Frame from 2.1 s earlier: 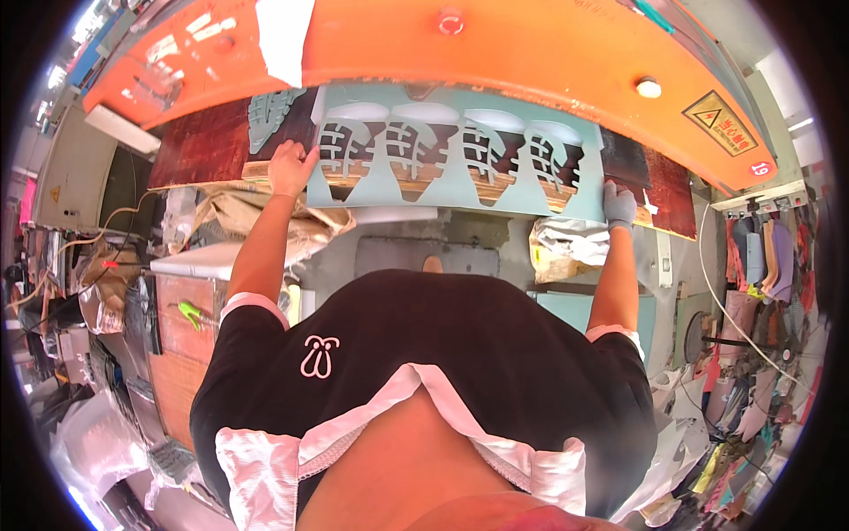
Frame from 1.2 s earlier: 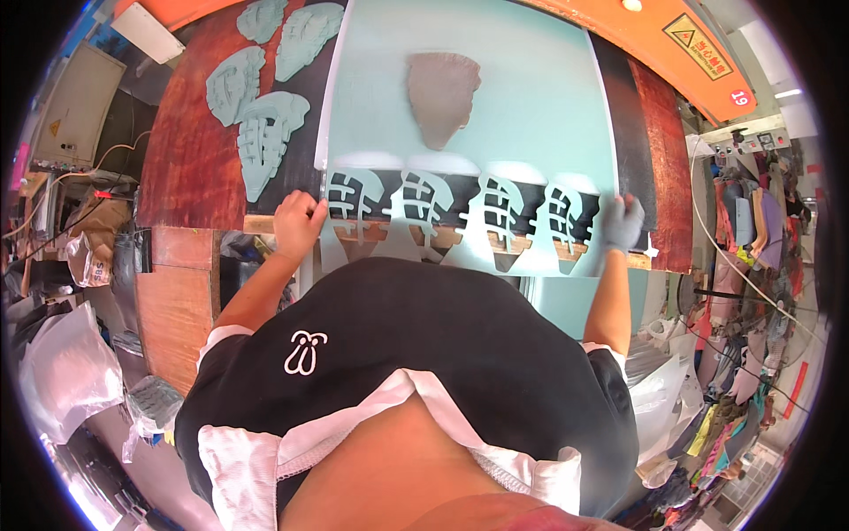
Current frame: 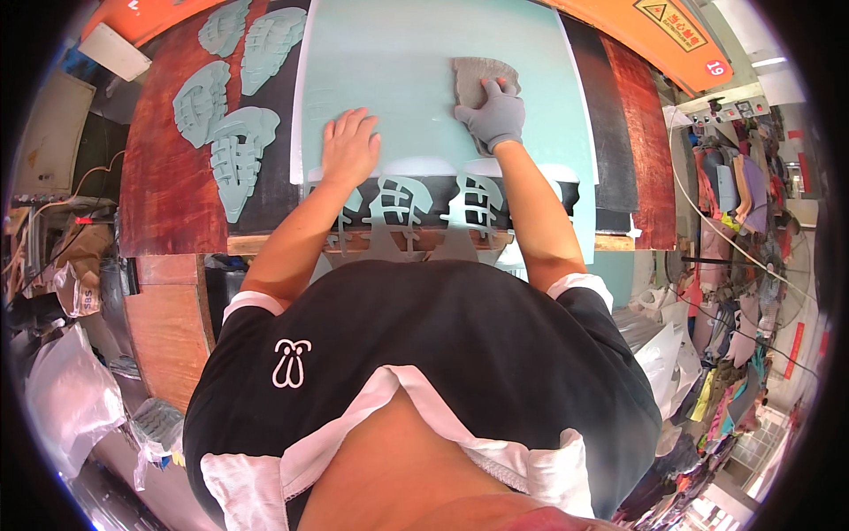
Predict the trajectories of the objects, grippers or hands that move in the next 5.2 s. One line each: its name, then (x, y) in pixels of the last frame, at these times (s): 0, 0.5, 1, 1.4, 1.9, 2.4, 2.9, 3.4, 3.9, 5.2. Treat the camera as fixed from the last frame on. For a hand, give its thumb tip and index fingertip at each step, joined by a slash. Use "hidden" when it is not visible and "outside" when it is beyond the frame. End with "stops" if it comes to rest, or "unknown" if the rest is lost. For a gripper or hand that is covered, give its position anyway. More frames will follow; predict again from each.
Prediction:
brown metal cutting die: (486, 98) (484, 96) (476, 96) (476, 96) (476, 96) (476, 96) (476, 96) (476, 96) (476, 96) (460, 239)
red sliding board with black cutting mat: (414, 122) (414, 122) (418, 120) (424, 119) (439, 168) (480, 208) (480, 208) (370, 205) (367, 320) (432, 296)
teal sheet with cutouts: (444, 117) (444, 117) (444, 125) (447, 119) (457, 167) (480, 219) (480, 219) (433, 216) (428, 323) (446, 291)
left hand: (375, 138)/(372, 119) (375, 134)/(372, 115) (292, 213)/(286, 209) (292, 205)/(287, 220) (286, 189)/(280, 205) (273, 196)/(268, 201) (273, 182)/(266, 185) (327, 231)/(312, 228) (332, 375)/(323, 378) (434, 329)/(435, 313)
right hand: (459, 107)/(487, 81) (457, 106)/(489, 80) (593, 219)/(602, 221) (597, 209)/(597, 209) (604, 153)/(609, 148) (583, 181)/(584, 181) (569, 173)/(566, 175) (551, 214)/(553, 214) (581, 315)/(581, 315) (441, 307)/(472, 270)

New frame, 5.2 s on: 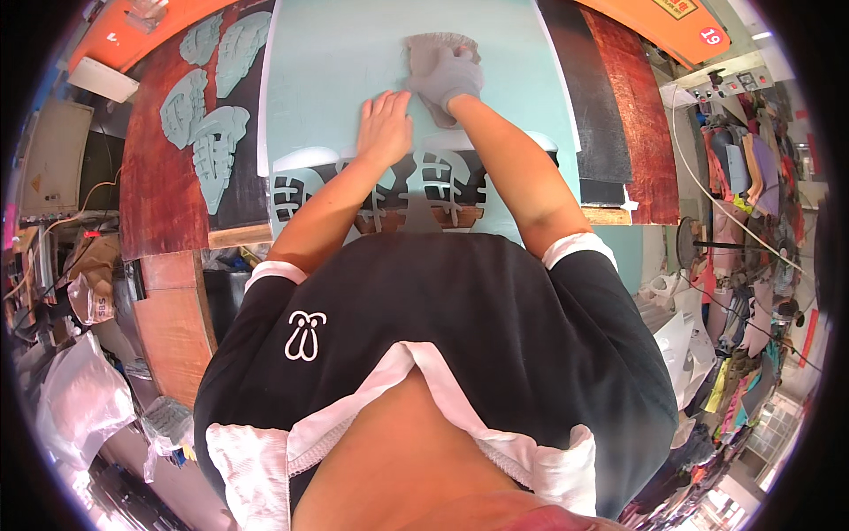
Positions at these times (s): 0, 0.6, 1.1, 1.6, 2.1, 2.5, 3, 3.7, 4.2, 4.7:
brown metal cutting die: (442, 73) (440, 69) (443, 67) (525, 64) (519, 71) (522, 67) (522, 67) (522, 67) hidden hidden
red sliding board with black cutting mat: (398, 100) (398, 100) (398, 100) (398, 100) (398, 100) (398, 100) (409, 81) (408, 102) (413, 129) (405, 159)
teal sheet with cutouts: (417, 100) (417, 100) (417, 100) (417, 100) (417, 100) (417, 100) (425, 83) (423, 102) (423, 140) (420, 167)
left hand: (405, 119)/(405, 95) (404, 116)/(397, 86) (412, 116)/(401, 84) (410, 115)/(404, 85) (409, 112)/(404, 84) (409, 110)/(405, 85) (330, 197)/(328, 191) (328, 192)/(320, 194) (325, 175)/(313, 184) (316, 176)/(306, 185)
right hand: (411, 83)/(445, 57) (412, 80)/(448, 48) (419, 75)/(456, 46) (504, 61)/(526, 47) (508, 61)/(529, 50) (570, 118)/(579, 114) (592, 178)/(593, 181) (597, 162)/(598, 167) (634, 102)/(621, 98) (570, 152)/(571, 157)

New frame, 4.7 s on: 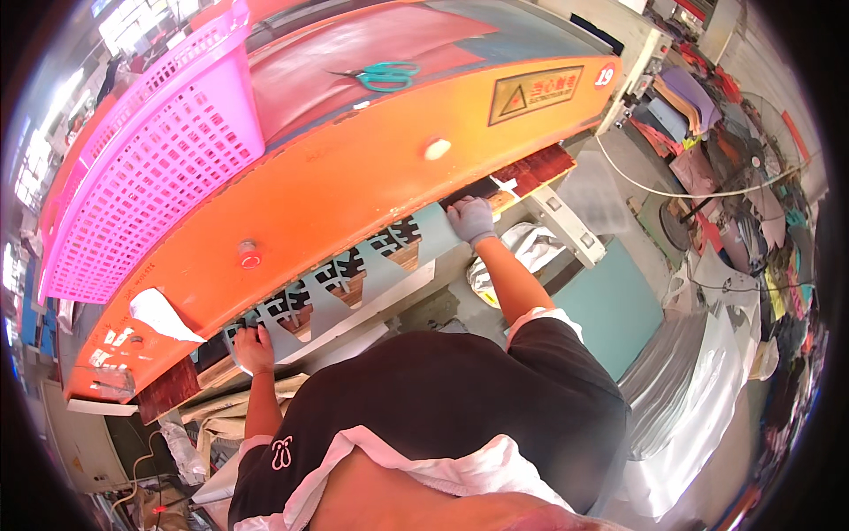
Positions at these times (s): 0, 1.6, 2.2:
brown metal cutting die: hidden (437, 259) (533, 247)
left hand: (261, 327)/(258, 337) (339, 453)/(335, 463) (335, 453)/(331, 460)
right hand: (451, 211)/(457, 214) (413, 285)/(440, 241) (525, 257)/(541, 227)

